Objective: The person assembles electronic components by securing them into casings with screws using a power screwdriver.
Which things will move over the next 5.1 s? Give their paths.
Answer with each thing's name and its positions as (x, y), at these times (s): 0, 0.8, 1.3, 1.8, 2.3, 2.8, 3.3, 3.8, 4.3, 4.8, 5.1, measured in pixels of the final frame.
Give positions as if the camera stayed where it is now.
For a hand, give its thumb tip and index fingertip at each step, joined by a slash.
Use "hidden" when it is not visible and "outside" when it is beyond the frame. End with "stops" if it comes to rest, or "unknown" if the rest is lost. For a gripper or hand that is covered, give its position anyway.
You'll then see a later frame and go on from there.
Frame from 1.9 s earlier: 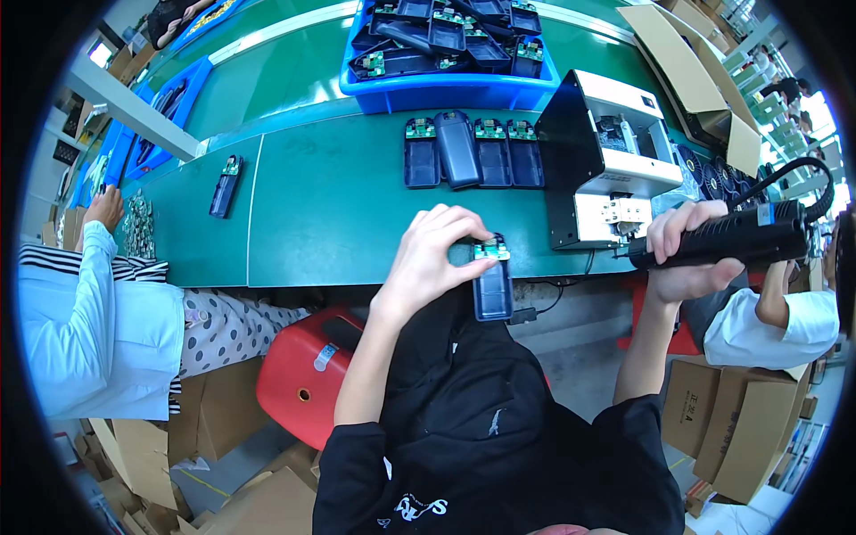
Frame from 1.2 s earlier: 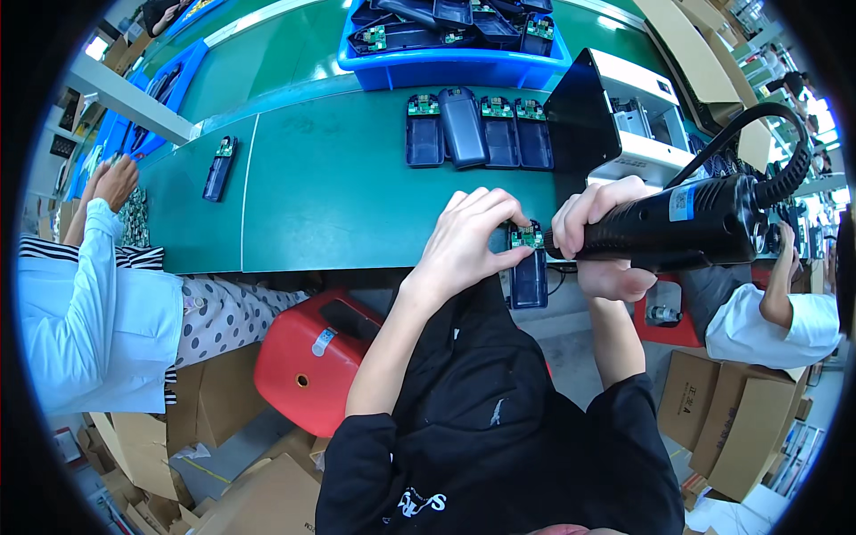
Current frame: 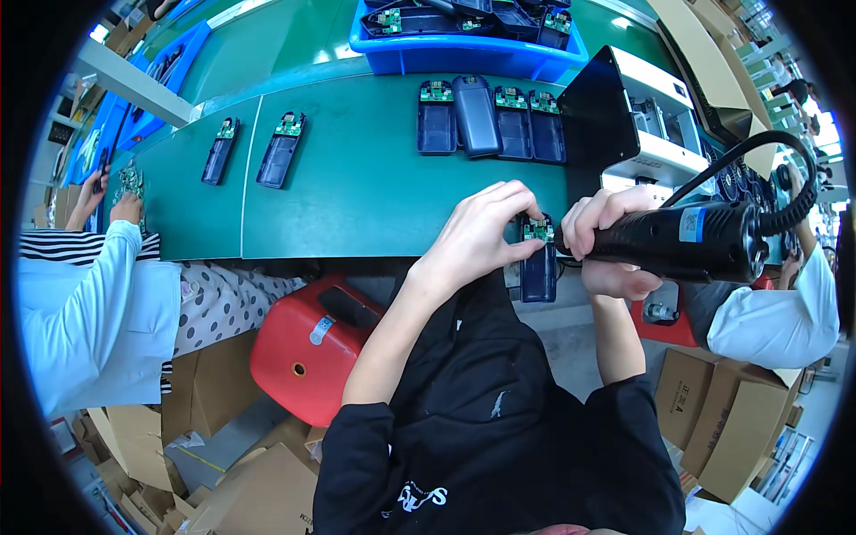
black power screwdriver: (669, 241) (650, 262) (647, 252) (666, 247) (765, 238) (748, 244) (670, 219) (788, 157) (790, 200) (755, 220) (742, 240)
dark casing with circuit board: (538, 259) (376, 171) (387, 107) stops
dark casing with circuit board: (280, 150) (280, 150) (280, 150) (311, 176) (432, 218) (511, 248) (522, 255) stops
left hand: (534, 243)/(531, 217) (384, 152)/(375, 131) (377, 100)/(372, 70) (306, 170)/(305, 140) (425, 205)/(426, 176) (505, 230)/(503, 207) (514, 236)/(513, 213) stops
right hand: (663, 307)/(602, 212) (632, 322)/(600, 229) (634, 310)/(602, 219) (675, 313)/(623, 230) (788, 282)/(743, 201) (770, 282)/(721, 212) (675, 287)/(597, 191) (839, 248)/(803, 134) (833, 275)/(793, 175) (775, 263)/(724, 187) (759, 279)/(707, 208)

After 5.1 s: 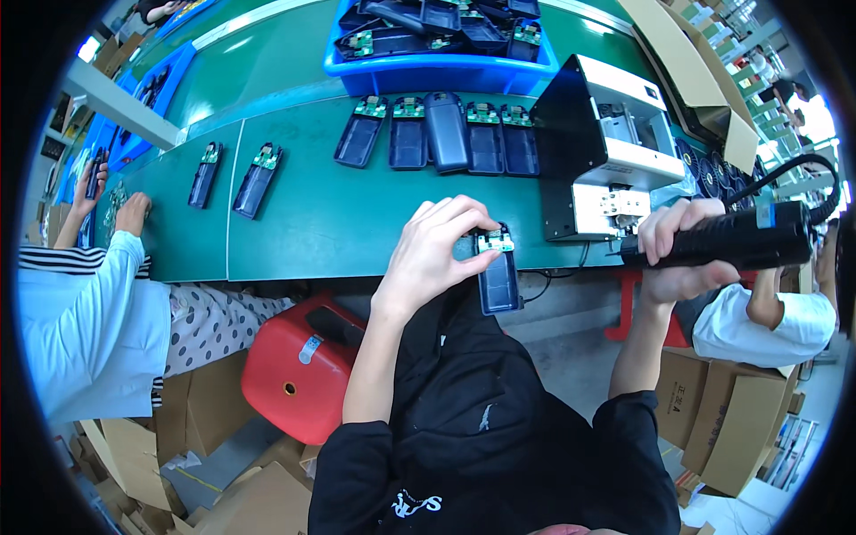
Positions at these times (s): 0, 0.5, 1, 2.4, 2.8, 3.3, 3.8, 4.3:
black power screwdriver: (720, 239) (651, 225) (611, 210) (611, 249) (601, 237) (614, 234) (747, 260) (732, 228)
dark casing with circuit board: (498, 269) (495, 271) (496, 270) (383, 196) (397, 133) (404, 129) stops
dark casing with circuit board: (257, 181) (257, 181) (257, 181) (257, 181) (257, 181) (257, 191) (360, 224) (458, 255)
left hand: (489, 252)/(487, 230) (489, 254)/(488, 231) (494, 256)/(488, 232) (394, 168)/(391, 143) (407, 107)/(400, 82) (271, 177)/(284, 149) (357, 207)/(354, 177) (456, 238)/(451, 213)
right hand: (740, 278)/(683, 210) (679, 306)/(596, 208) (617, 284)/(548, 197) (616, 316)/(570, 229) (586, 295)/(548, 216) (603, 293)/(557, 222) (775, 316)/(730, 221) (759, 260)/(703, 195)

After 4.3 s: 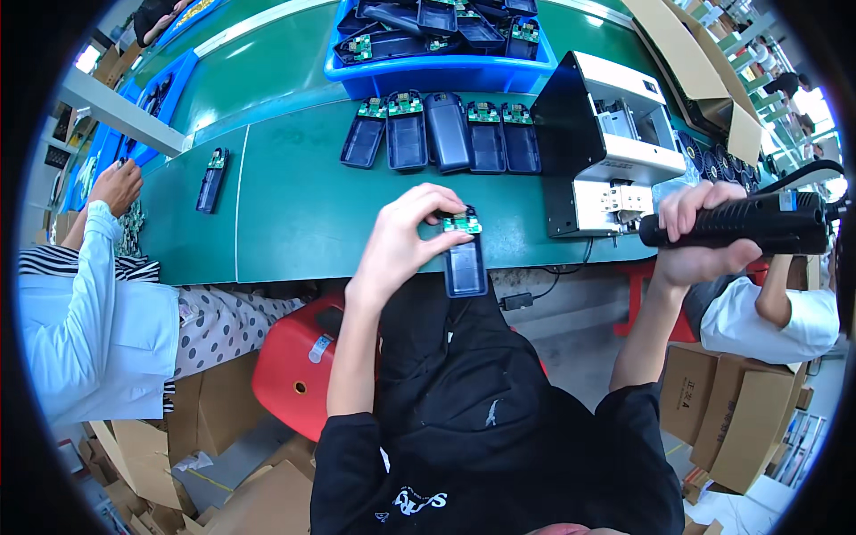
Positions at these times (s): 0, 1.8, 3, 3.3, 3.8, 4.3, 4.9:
black power screwdriver: (736, 225) (645, 232) (656, 279) (634, 268) (634, 260) (636, 265) (757, 282)
dark casing with circuit board: (464, 254) hidden (498, 289) (370, 183) (379, 134) (377, 141) (377, 141)
dark casing with circuit board: hidden (273, 175) (273, 175) (273, 175) (273, 175) (280, 194) (338, 233)
right hand: (762, 257)/(707, 192) (631, 311)/(583, 209) (654, 341)/(608, 248) (614, 312)/(589, 243) (621, 312)/(588, 235) (629, 313)/(595, 237) (770, 350)/(741, 250)

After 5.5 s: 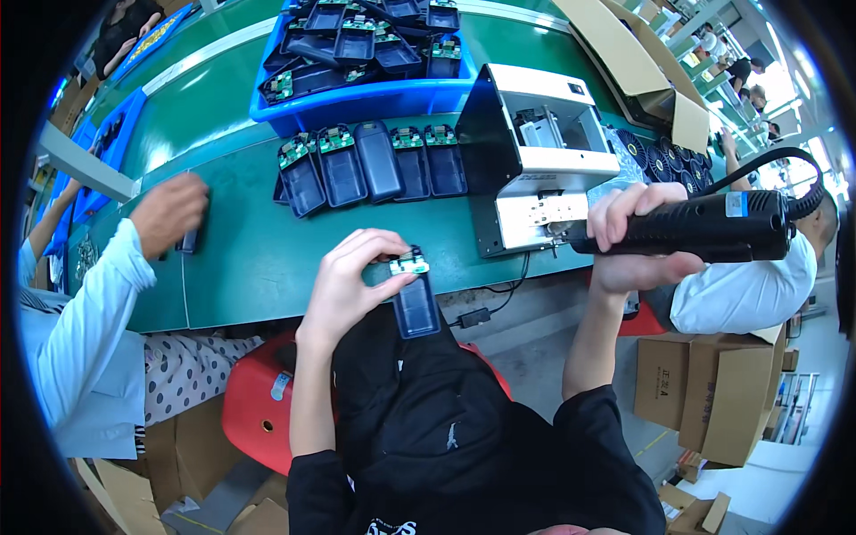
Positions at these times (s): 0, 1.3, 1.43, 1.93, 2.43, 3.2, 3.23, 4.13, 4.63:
black power screwdriver: (685, 227) (572, 261) (561, 253) (563, 242) (518, 273) (594, 295) (606, 294) (684, 218) (673, 269)
dark casing with circuit board: (413, 293) (462, 297) (461, 299) (463, 300) (259, 237) (271, 182) stops
dark casing with circuit board: hidden (193, 219) (193, 219) (193, 219) (193, 219) (193, 224) (196, 223) (353, 283) (430, 304)
left hand: (407, 277)/(400, 252) (463, 280)/(457, 257) (466, 279)/(459, 256) (466, 279)/(461, 257) (264, 213)/(252, 195) (199, 209)/(202, 178) (200, 214)/(203, 183) (347, 268)/(338, 240) (433, 285)/(433, 260)
right hand: (709, 277)/(643, 198) (569, 330)/(509, 242) (568, 313)/(507, 237) (577, 303)/(521, 228) (512, 327)/(479, 256) (597, 350)/(553, 278) (611, 349)/(564, 276) (703, 266)/(638, 190) (705, 326)/(636, 239)

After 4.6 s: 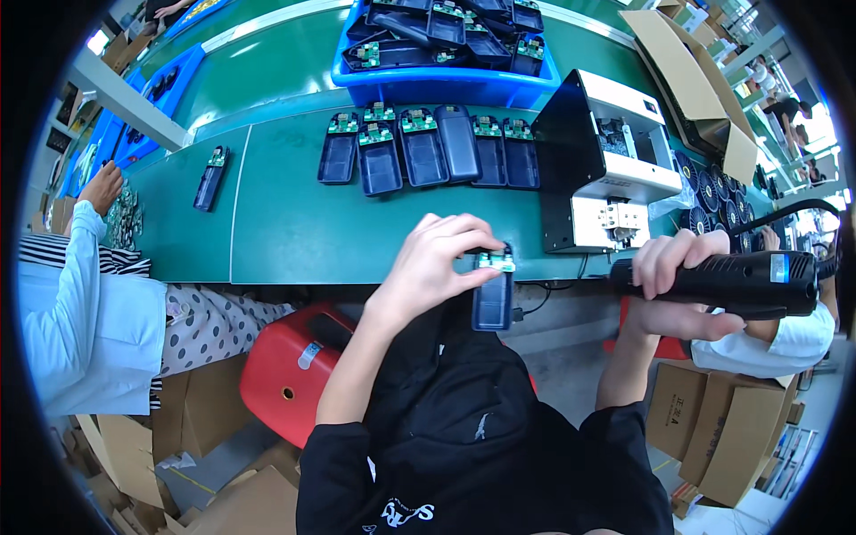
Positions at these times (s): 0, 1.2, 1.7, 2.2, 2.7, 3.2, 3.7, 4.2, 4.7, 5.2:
black power screwdriver: (720, 282) (641, 263) (634, 263) (630, 259) (648, 263) (653, 263) (695, 271) (733, 237) (712, 262) (646, 244)
dark casing with circuit board: (492, 289) (522, 292) (520, 293) (514, 298) (300, 179) (281, 159) stops
dark casing with circuit board: hidden hidden (250, 188) (250, 188) (256, 199) (262, 210) (268, 220) (413, 268) (497, 285) (512, 283)
left hand: (490, 274)/(493, 248) (518, 279)/(520, 256) (516, 279)/(517, 256) (516, 279)/(518, 256) (324, 156)/(319, 132) (301, 131)/(297, 106) (270, 205)/(270, 177) (404, 249)/(401, 221) (490, 264)/(488, 243) (509, 269)/(504, 248)
right hand: (742, 338)/(690, 251) (629, 339)/(575, 241) (621, 325)/(569, 246) (623, 323)/(571, 245) (660, 313)/(605, 255) (662, 309)/(614, 251) (708, 314)/(656, 256) (757, 275)/(705, 205) (737, 308)/(681, 236) (647, 321)/(582, 225)

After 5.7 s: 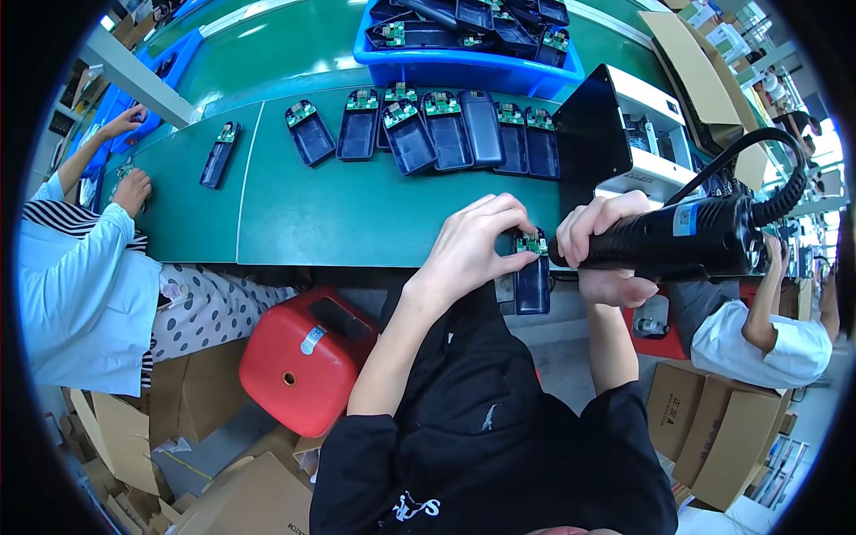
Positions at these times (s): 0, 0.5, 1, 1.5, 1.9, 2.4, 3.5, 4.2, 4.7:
black power screwdriver: (662, 238) (655, 245) (646, 249) (638, 273) (628, 279) (628, 263) (751, 314) (746, 244) (687, 264)
dark casing with circuit board: (309, 132) (309, 132) (309, 132) (309, 132) (309, 132) (321, 125) (328, 132) stops
dark casing with circuit board: (531, 272) (532, 272) (526, 276) (432, 200) (373, 121) (366, 120) stops
dark casing with circuit board: (219, 155) (219, 155) (219, 155) (219, 155) (219, 155) (219, 155) (322, 224) (519, 271) (524, 270)
left hand: (525, 257)/(522, 234) (527, 257)/(524, 234) (529, 260)/(530, 235) (434, 181)/(431, 151) (380, 103)/(371, 79) (334, 104)/(309, 95) (312, 209)/(308, 182) (506, 258)/(507, 234) (512, 259)/(511, 235)
right hand: (657, 307)/(597, 217) (646, 311)/(588, 222) (632, 312)/(583, 229) (626, 325)/(595, 243) (593, 330)/(579, 241) (598, 316)/(581, 229) (756, 372)/(726, 280) (766, 282)/(717, 216) (694, 353)/(636, 239)

